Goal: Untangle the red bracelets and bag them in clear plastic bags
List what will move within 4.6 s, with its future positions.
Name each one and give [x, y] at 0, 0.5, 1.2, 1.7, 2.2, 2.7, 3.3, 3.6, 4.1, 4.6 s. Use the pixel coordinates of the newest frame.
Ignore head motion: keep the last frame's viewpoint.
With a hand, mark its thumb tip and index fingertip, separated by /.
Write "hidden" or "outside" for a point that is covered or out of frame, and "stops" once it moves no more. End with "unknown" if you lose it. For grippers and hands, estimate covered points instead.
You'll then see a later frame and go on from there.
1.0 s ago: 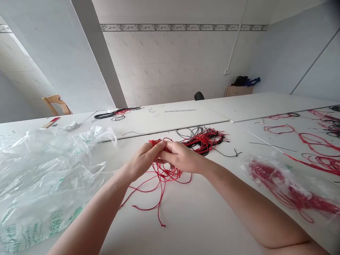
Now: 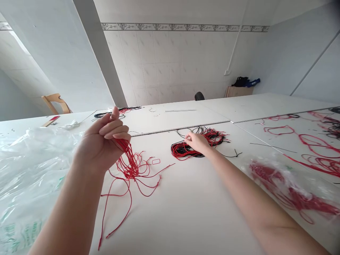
bunch of red cord bracelets: [129, 157] [132, 155] [131, 161] [139, 163] [151, 160] [139, 155] [133, 162] [133, 162] [134, 163] [138, 162]
red cord bracelet: hidden hidden [225, 115] [162, 144] [156, 154] hidden hidden hidden hidden hidden
red cord bracelet: hidden hidden hidden hidden hidden hidden hidden hidden [199, 138] [197, 124]
left hand: [113, 118]/[114, 110] [122, 119]/[118, 113] [121, 119]/[119, 117] [139, 122]/[152, 132] [147, 125]/[169, 133] [127, 119]/[133, 117] [120, 117]/[123, 116] [122, 117]/[123, 117] [124, 119]/[125, 120] [136, 123]/[139, 125]
right hand: [187, 140]/[186, 140] [184, 143]/[186, 140] [238, 88]/[232, 86] [176, 124]/[161, 120] [157, 138]/[153, 134] [167, 136]/[169, 142] [179, 158]/[180, 160] [179, 158]/[181, 160] [195, 127]/[199, 129] [199, 121]/[202, 123]

